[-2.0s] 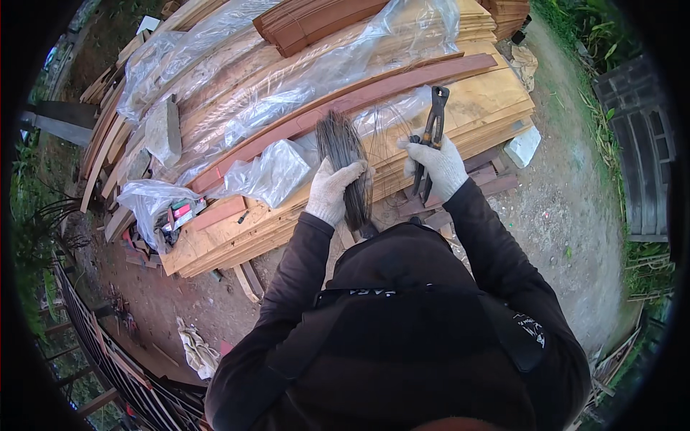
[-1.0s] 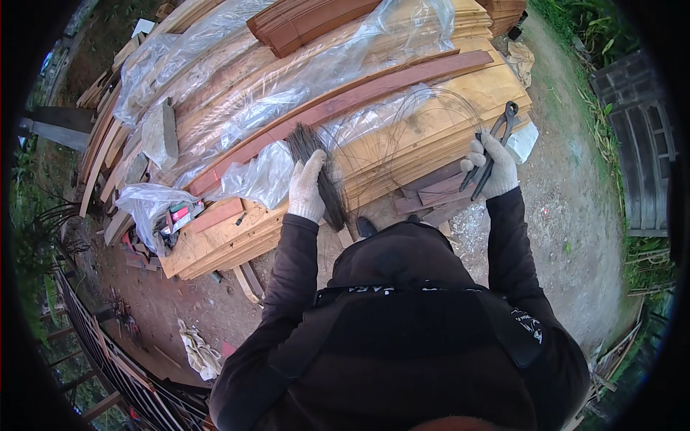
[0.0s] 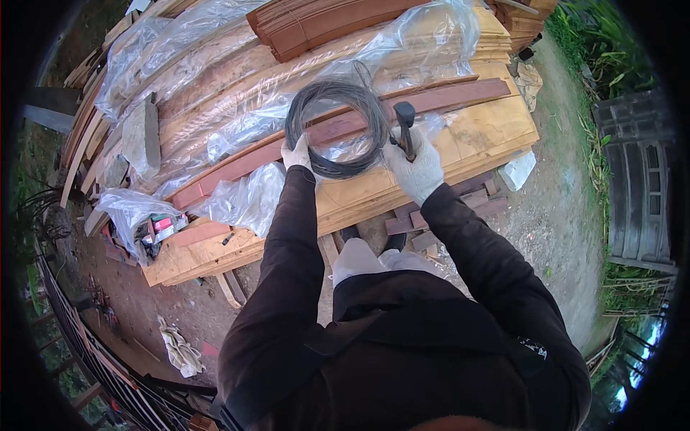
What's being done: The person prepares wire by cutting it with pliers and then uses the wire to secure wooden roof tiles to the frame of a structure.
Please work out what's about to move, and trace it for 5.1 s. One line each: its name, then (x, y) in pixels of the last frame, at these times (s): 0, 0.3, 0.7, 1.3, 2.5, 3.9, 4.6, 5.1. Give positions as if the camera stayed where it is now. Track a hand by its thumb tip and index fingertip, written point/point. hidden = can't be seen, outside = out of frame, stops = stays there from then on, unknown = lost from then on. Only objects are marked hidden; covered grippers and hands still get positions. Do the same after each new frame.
black pliers with orange bands: (406, 131) (357, 153) (330, 185) (435, 208) (447, 154) (450, 289) (446, 178) (527, 275)
large coil of dark wire: (336, 129) (338, 131) (338, 137) (344, 133) (344, 133) (339, 134) (402, 157) (489, 273)
left hand: (303, 131)/(297, 132) (317, 146)/(306, 139) (333, 129)/(337, 129) (278, 114)/(280, 107) (257, 22)/(260, 27) (300, 142)/(288, 137) (404, 170)/(400, 152) (486, 287)/(495, 256)
right hand: (389, 146)/(393, 139) (353, 164)/(356, 155) (351, 187)/(342, 173) (421, 224)/(422, 216) (438, 175)/(438, 171) (436, 303)/(441, 296) (428, 190)/(423, 193) (506, 272)/(507, 264)

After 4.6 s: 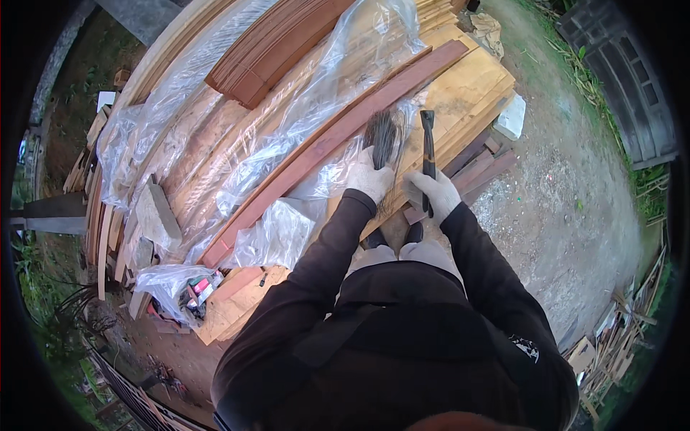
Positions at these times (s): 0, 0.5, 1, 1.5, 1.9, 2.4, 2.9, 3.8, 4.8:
black pliers with orange bands: (428, 156) (545, 214) (602, 292) (618, 290) (634, 282) (650, 273) (658, 265) (669, 253) (660, 192)
large coil of dark wire: (382, 154) (514, 230) (591, 292) (615, 285) (636, 270) (651, 268) (658, 256) (665, 246) (663, 201)
small thin coil of wire: hidden hidden hidden hidden hidden hidden (658, 241) (663, 212) (660, 198)
left hand: (388, 165)/(379, 150) (507, 242)/(506, 209) (584, 284)/(581, 276) (611, 283)/(608, 282) (634, 267)/(631, 267) (648, 265)/(646, 264) (661, 239)/(659, 238) (668, 198)/(667, 199) (661, 194)/(660, 195)
right hand: (415, 174)/(413, 178) (522, 220)/(521, 212) (592, 286)/(593, 282) (615, 284)/(614, 283) (632, 273)/(631, 274) (649, 267)/(648, 268) (656, 259)/(656, 260) (666, 252)/(667, 252) (661, 199)/(659, 194)

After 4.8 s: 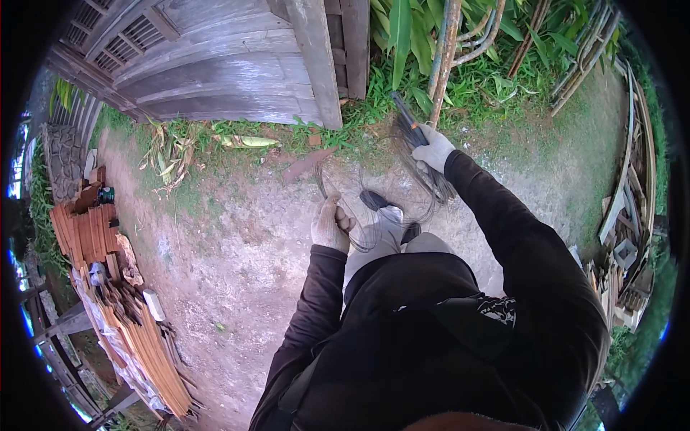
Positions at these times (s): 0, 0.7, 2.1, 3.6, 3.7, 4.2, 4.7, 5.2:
black pliers with orange bands: (410, 120) (352, 76) (368, 65) (379, 104) (372, 117) (388, 117) (381, 105) (366, 143)
large coil of dark wire: (424, 162) (366, 105) (365, 100) stops
small thin coil of wire: (347, 205) (354, 148) (340, 154) (365, 117) (358, 124) (342, 145) (332, 139) (365, 161)
left hand: (332, 199)/(339, 195) (353, 147)/(356, 145) (329, 145)/(327, 142) (360, 114)/(360, 121) (354, 120)/(351, 129) (330, 137)/(329, 139) (322, 139)/(321, 143) (348, 144)/(348, 145)
right hand: (416, 154)/(413, 130) (363, 92)/(354, 85) (366, 74)/(370, 66) (382, 114)/(376, 109) (376, 129)/(369, 124) (392, 128)/(380, 120) (386, 116)/(373, 109) (370, 153)/(362, 149)

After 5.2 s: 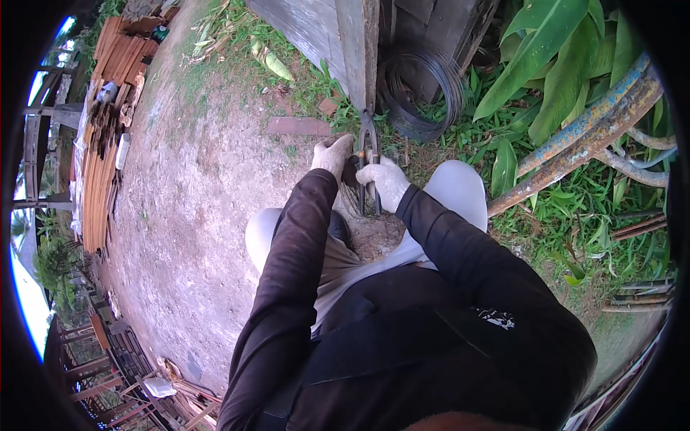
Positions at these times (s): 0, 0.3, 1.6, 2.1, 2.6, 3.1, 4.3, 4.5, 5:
black pliers with orange bands: (369, 155) (389, 158) (366, 144) (365, 146) (373, 158) (367, 154) (354, 140) stops
small thin coil of wire: (351, 179) (340, 159) (255, 100) (253, 103) (245, 100) (252, 109) (242, 114) (245, 113) (242, 108)
left hand: (346, 136)/(347, 139) (322, 134)/(325, 127) (207, 82)/(218, 82) (202, 85)/(213, 85) (200, 100)/(208, 97) (203, 101)/(211, 101) (195, 99)/(204, 101) (196, 98)/(205, 100) (194, 93)/(203, 96)
right hand: (359, 173)/(356, 159) (384, 188)/(373, 160) (389, 152)/(374, 126) (384, 153)/(379, 140) (376, 177)/(387, 178) (381, 162)/(373, 143) (375, 141)/(360, 118) stops

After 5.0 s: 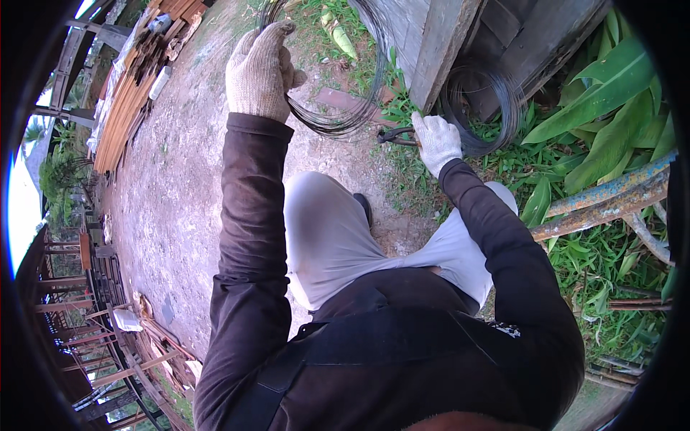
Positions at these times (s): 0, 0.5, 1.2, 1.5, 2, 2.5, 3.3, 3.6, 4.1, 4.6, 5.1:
black pliers with orange bands: (401, 136) (402, 139) (437, 139) (422, 107) (410, 93) (415, 92) (436, 120) (505, 96) (305, 249) hidden (46, 185)
small thin coil of wire: (323, 59) (312, 54) (298, 68) (287, 70) (281, 72) (282, 72) (266, 91) (232, 77) (75, 224) hidden (38, 234)
left hand: (279, 28)/(287, 34) (266, 29)/(273, 32) (250, 48)/(258, 49) (228, 62)/(243, 60) (215, 69)/(232, 64) (219, 70)/(235, 66) (213, 89)/(233, 86) (204, 74)/(226, 72) (62, 203)/(76, 207) unknown
right hand: (422, 137)/(416, 114) (419, 145)/(421, 136) (435, 156)/(436, 153) (425, 128)/(428, 123) (411, 111)/(410, 104) (412, 107)/(416, 106) (433, 133)/(430, 126) (494, 114)/(494, 95) (290, 272)/(292, 245) unknown

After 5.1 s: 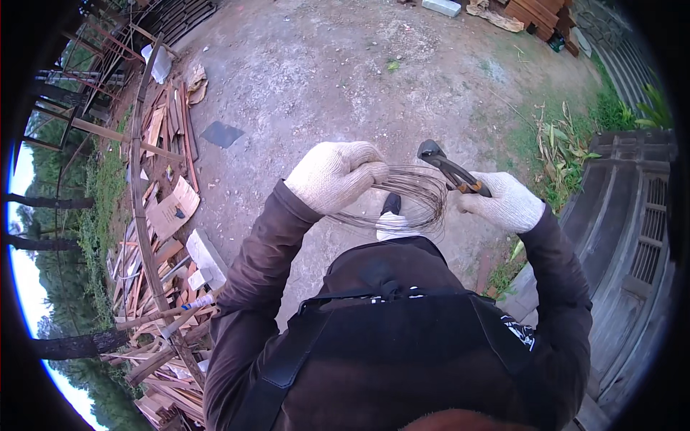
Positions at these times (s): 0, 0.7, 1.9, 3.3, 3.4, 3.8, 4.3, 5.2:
black pliers with orange bands: (455, 172) outside outside outside outside outside outside outside
small thin coil of wire: (386, 198) (314, 1) outside outside outside outside outside outside
left hand: (381, 172)/(379, 171) outside outside outside outside outside outside outside
right hand: (465, 204)/(461, 191) outside outside outside outside outside outside outside

